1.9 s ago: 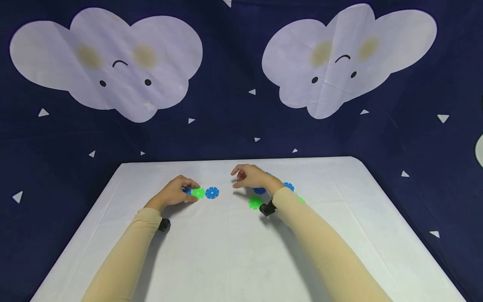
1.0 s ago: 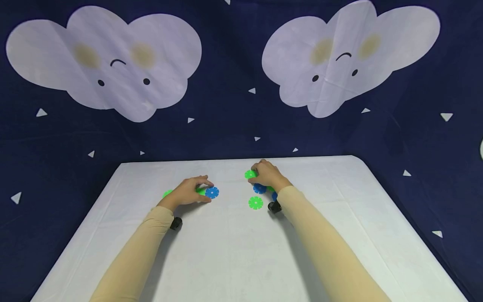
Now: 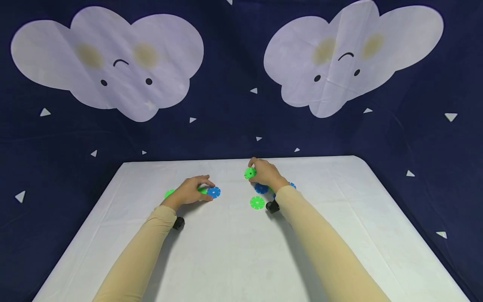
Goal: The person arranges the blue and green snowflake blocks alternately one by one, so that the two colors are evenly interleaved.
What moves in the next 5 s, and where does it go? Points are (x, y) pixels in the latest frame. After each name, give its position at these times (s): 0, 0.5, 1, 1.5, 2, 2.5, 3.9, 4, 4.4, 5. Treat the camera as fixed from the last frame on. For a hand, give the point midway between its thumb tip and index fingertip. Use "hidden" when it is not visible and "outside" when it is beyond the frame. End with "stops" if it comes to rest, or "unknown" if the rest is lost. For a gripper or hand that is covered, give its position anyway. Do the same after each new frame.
green snowflake block: (250, 173) (251, 176) (250, 178) (243, 180) (237, 184) (233, 189) (227, 191) stops
right hand: (249, 173) (251, 177) (249, 179) (243, 181) (236, 186) (232, 190) (226, 193) (226, 194) (227, 193) (252, 186)

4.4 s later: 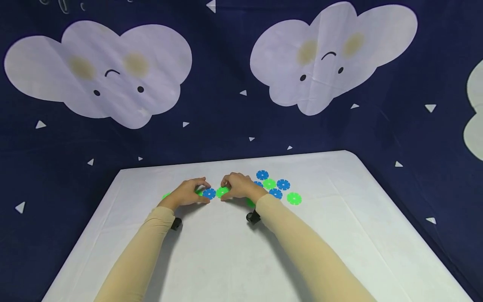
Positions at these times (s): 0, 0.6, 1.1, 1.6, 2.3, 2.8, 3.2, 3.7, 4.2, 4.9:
left hand: (211, 194) (220, 192) stops
right hand: (222, 193) (246, 185) (254, 187) stops

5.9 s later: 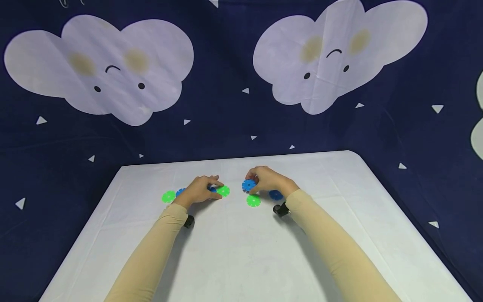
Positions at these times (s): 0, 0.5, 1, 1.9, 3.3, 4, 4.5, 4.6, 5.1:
blue snowflake block: (248, 186) (242, 189) (237, 190) stops
left hand: (223, 192) (223, 192) (223, 192) (223, 191) (223, 192) (223, 192) (227, 192) (230, 191) (234, 190)
right hand: (249, 187) (241, 191) (236, 192) stops

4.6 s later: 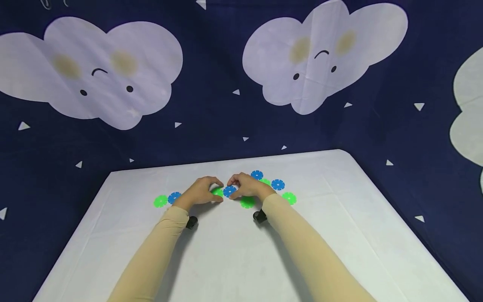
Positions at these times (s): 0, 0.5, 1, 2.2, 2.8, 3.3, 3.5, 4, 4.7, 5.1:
green snowflake block: (247, 202) (247, 202) (247, 202) (246, 201) (247, 200) (247, 196) (247, 194) (243, 190) stops
right hand: (229, 193) (229, 192) (241, 191) (248, 203) (247, 203) (247, 199) (246, 196) (243, 192) stops

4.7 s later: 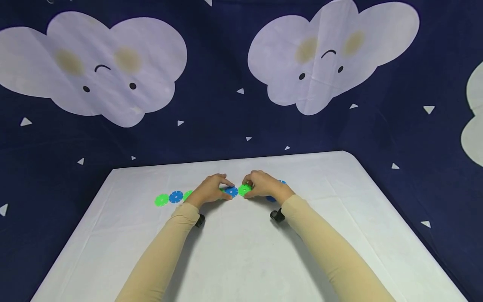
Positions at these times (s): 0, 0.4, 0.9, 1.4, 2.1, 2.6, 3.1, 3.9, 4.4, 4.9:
blue snowflake block: (259, 175) (259, 175) (259, 175) (261, 174) (276, 172) (276, 171) (276, 171) (273, 171) stops
green snowflake block: hidden hidden (266, 183) (267, 181) (280, 179) (283, 182) stops
blue snowflake block: (271, 198) (271, 198) (271, 198) (278, 197) (287, 195) stops
left hand: (234, 192) (234, 192) (233, 191) (242, 188) (243, 190) (247, 190) stops
right hand: (244, 192) (245, 189) (261, 184) (264, 187) (277, 185) (279, 172) (278, 172) (275, 172) stops

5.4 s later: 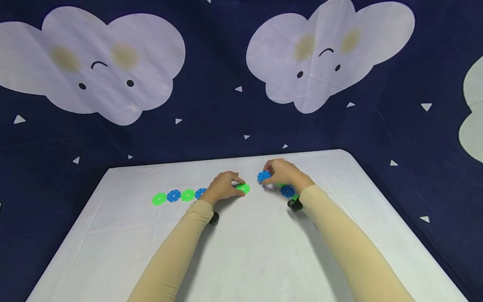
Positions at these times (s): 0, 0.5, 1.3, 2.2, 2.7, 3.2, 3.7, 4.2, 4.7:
blue snowflake block: (264, 177) (261, 184) (257, 187) stops
left hand: (246, 190) (246, 189) (246, 190) (246, 189) (250, 186) (258, 187) stops
right hand: (264, 178) (261, 186) (257, 189) (263, 181) (279, 179) stops

